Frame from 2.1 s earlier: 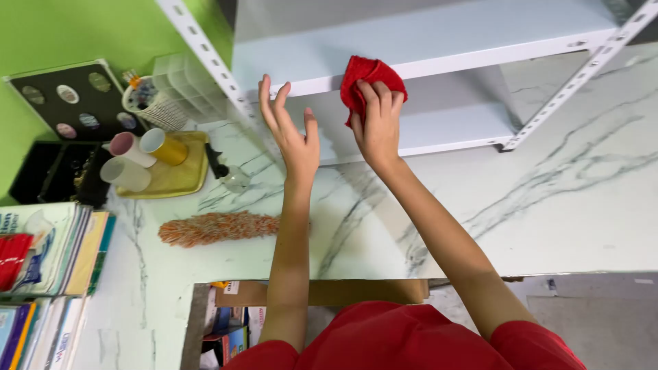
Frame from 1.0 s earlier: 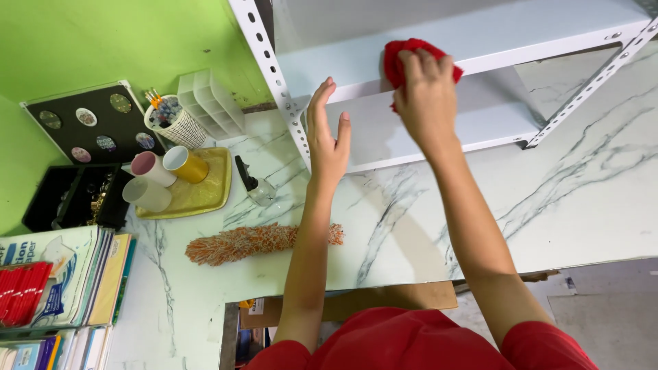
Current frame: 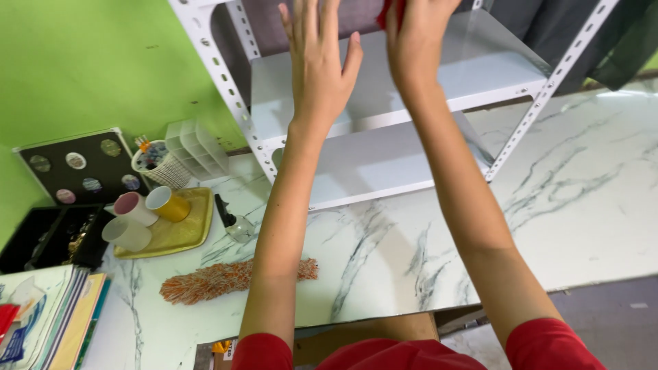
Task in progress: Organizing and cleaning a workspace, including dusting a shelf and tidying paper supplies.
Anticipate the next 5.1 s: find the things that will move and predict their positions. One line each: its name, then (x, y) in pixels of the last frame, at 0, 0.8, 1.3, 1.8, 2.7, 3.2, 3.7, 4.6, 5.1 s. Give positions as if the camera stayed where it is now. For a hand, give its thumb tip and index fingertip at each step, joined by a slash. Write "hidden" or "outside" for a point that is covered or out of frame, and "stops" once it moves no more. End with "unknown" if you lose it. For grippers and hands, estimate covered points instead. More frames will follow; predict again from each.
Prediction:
red cloth: (391, 13) (262, 48) (291, 60) (214, 73) (305, 187) (322, 217) (346, 211) (379, 195) (477, 177)
left hand: (353, 34)/outside (237, 61)/(197, 31) (189, 82)/(183, 49) (163, 89)/(180, 53) (292, 195)/(290, 187) (312, 223)/(305, 216) (323, 228)/(302, 221) (375, 217)/(364, 207) (439, 211)/(434, 201)
right hand: (396, 2)/outside (266, 43)/(261, 34) (300, 46)/(293, 45) (229, 76)/(209, 53) (308, 208)/(293, 196) (327, 231)/(310, 223) (349, 226)/(331, 218) (382, 210)/(369, 196) (465, 191)/(478, 173)

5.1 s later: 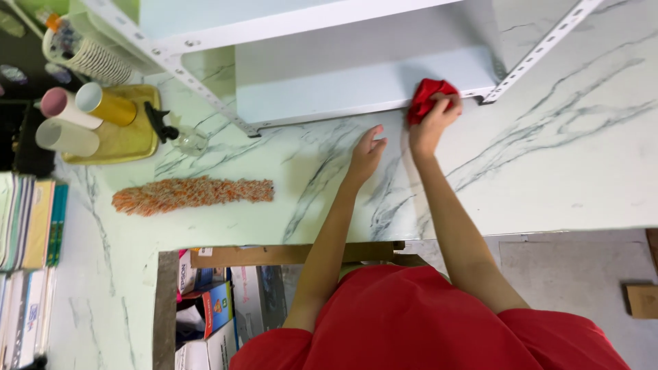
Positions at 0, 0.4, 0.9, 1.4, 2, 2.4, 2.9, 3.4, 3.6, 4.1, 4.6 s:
red cloth: (432, 100) (448, 107) (491, 82) (497, 67) (428, 139) (379, 188) (257, 253) outside outside outside outside
left hand: (385, 141)/(381, 127) (401, 136)/(399, 124) (447, 125)/(446, 104) (465, 118)/(458, 96) (419, 159)/(412, 147) (333, 193)/(349, 183) (262, 263)/(244, 258) outside outside outside outside
right hand: (416, 116)/(433, 96) (446, 117)/(460, 99) (485, 88)/(514, 70) (483, 74)/(515, 50) (427, 140)/(430, 124) (394, 181)/(380, 174) (294, 224)/(278, 226) (208, 328)/(187, 328) (170, 360)/(157, 367) outside outside

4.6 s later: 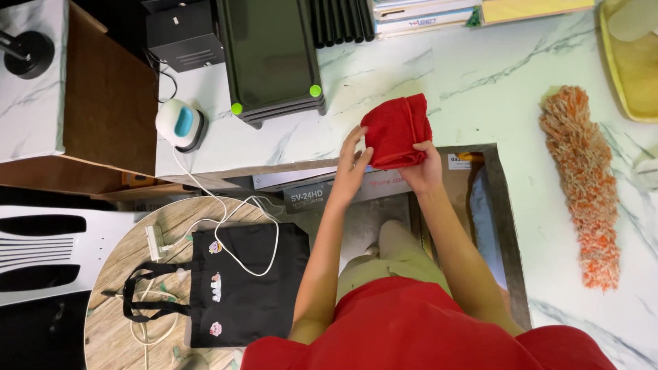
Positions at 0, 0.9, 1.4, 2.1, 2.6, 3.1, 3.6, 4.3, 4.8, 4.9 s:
red cloth: (397, 132) (361, 75) (355, 79) (353, 75) (358, 80) stops
left hand: (374, 151)/(370, 131) (356, 82)/(328, 61) (369, 69)/(357, 51) (374, 77)/(369, 53) (386, 32)/(387, 14) outside outside outside outside (480, 15)/(484, 13)
right hand: (415, 144)/(402, 122) (377, 74)/(380, 54) (375, 73)/(380, 50) (374, 77)/(376, 62) (391, 40)/(389, 30) outside outside outside outside (523, 28)/(543, 7)

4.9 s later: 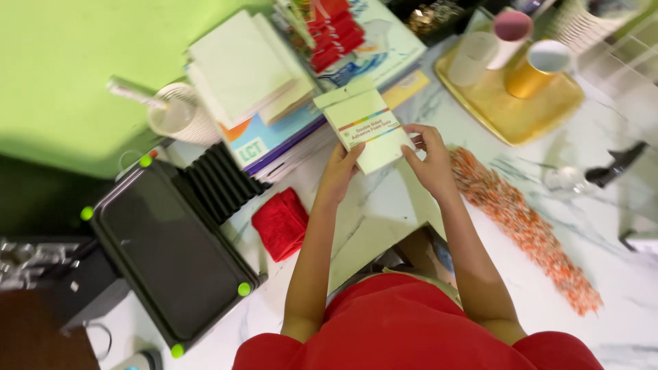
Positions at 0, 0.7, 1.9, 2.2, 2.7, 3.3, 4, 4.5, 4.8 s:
orange fluffy duster: (521, 226) (562, 240) (438, 176) (433, 181) (534, 190) (481, 199) (336, 115) (296, 96) (302, 97)
pack of adhesive foam dots: (365, 126) (476, 158) (394, 160) (380, 159) (435, 162) (460, 162) stops
plastic-wrapped pack of white paper: (243, 68) (243, 68) (243, 68) (243, 68) (243, 68) (243, 68) (243, 68) (250, 88) (260, 93)
left hand: (361, 145)/(362, 136) (453, 173)/(456, 162) (373, 172)/(373, 161) (362, 175)/(364, 162) (424, 169)/(419, 161) (439, 180)/(434, 177) (262, 137)/(250, 133) (240, 114)/(222, 116) (241, 116)/(236, 118)
right hand: (404, 147)/(407, 127) (531, 248)/(567, 218) (441, 203)/(432, 193) (434, 204)/(427, 181) (521, 212)/(528, 197) (478, 212)/(485, 200) (348, 143)/(348, 116) (304, 98)/(300, 85) (310, 101)/(307, 88)

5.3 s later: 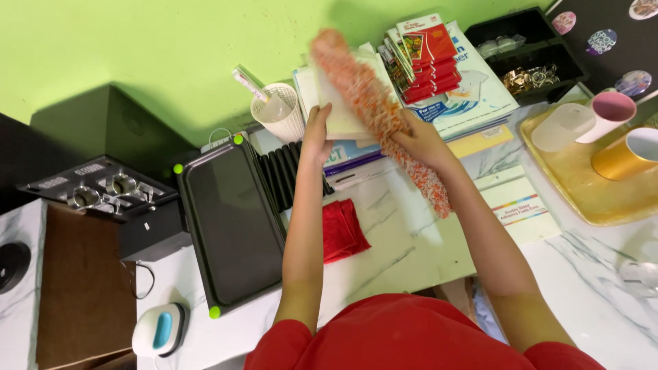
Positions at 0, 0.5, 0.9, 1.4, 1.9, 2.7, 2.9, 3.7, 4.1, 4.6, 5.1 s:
orange fluffy duster: (381, 118) (357, 122) (426, 133) (462, 165) (496, 208) (593, 303) stops
plastic-wrapped pack of white paper: (347, 98) (344, 108) (356, 133) (403, 163) (432, 218) (481, 230) (485, 236) (484, 234) (479, 234) stops
left hand: (328, 106)/(332, 106) (323, 138)/(321, 125) (324, 174)/(324, 157) (361, 194)/(367, 177) (411, 207)/(411, 190) (463, 221)/(462, 207) (466, 226)/(466, 212) (459, 206)/(463, 207) (457, 205)/(440, 180) (455, 206)/(455, 205) (457, 224)/(457, 206)
right hand: (394, 134)/(395, 114) (385, 166)/(388, 147) (433, 162)/(432, 144) (457, 201)/(454, 181) (474, 250)/(500, 214) (574, 319)/(609, 310) (562, 286)/(601, 272) (535, 230)/(558, 214) (532, 228)/(564, 209) (530, 234)/(529, 224) (511, 237)/(530, 226)

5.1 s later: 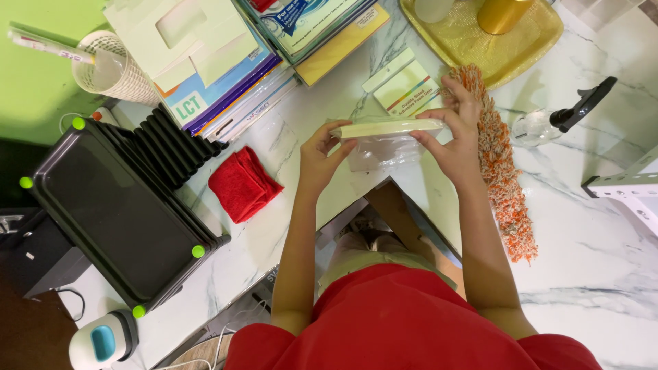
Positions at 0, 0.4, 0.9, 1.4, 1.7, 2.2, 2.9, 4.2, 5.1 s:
left hand: (355, 143)/(350, 122) (358, 134)/(344, 125) (352, 128)/(343, 125) (343, 127)/(339, 120) (346, 126)/(342, 124) (346, 125)/(341, 117) (343, 112)/(343, 112) (344, 120)/(343, 116) (354, 125)/(345, 112)
right hand: (409, 135)/(423, 116) (417, 129)/(428, 115) (419, 118)/(429, 108) (418, 118)/(425, 107) (419, 117)/(427, 107) (420, 117)/(429, 102) (419, 121)/(429, 102) (420, 122)/(430, 107) (421, 122)/(437, 108)

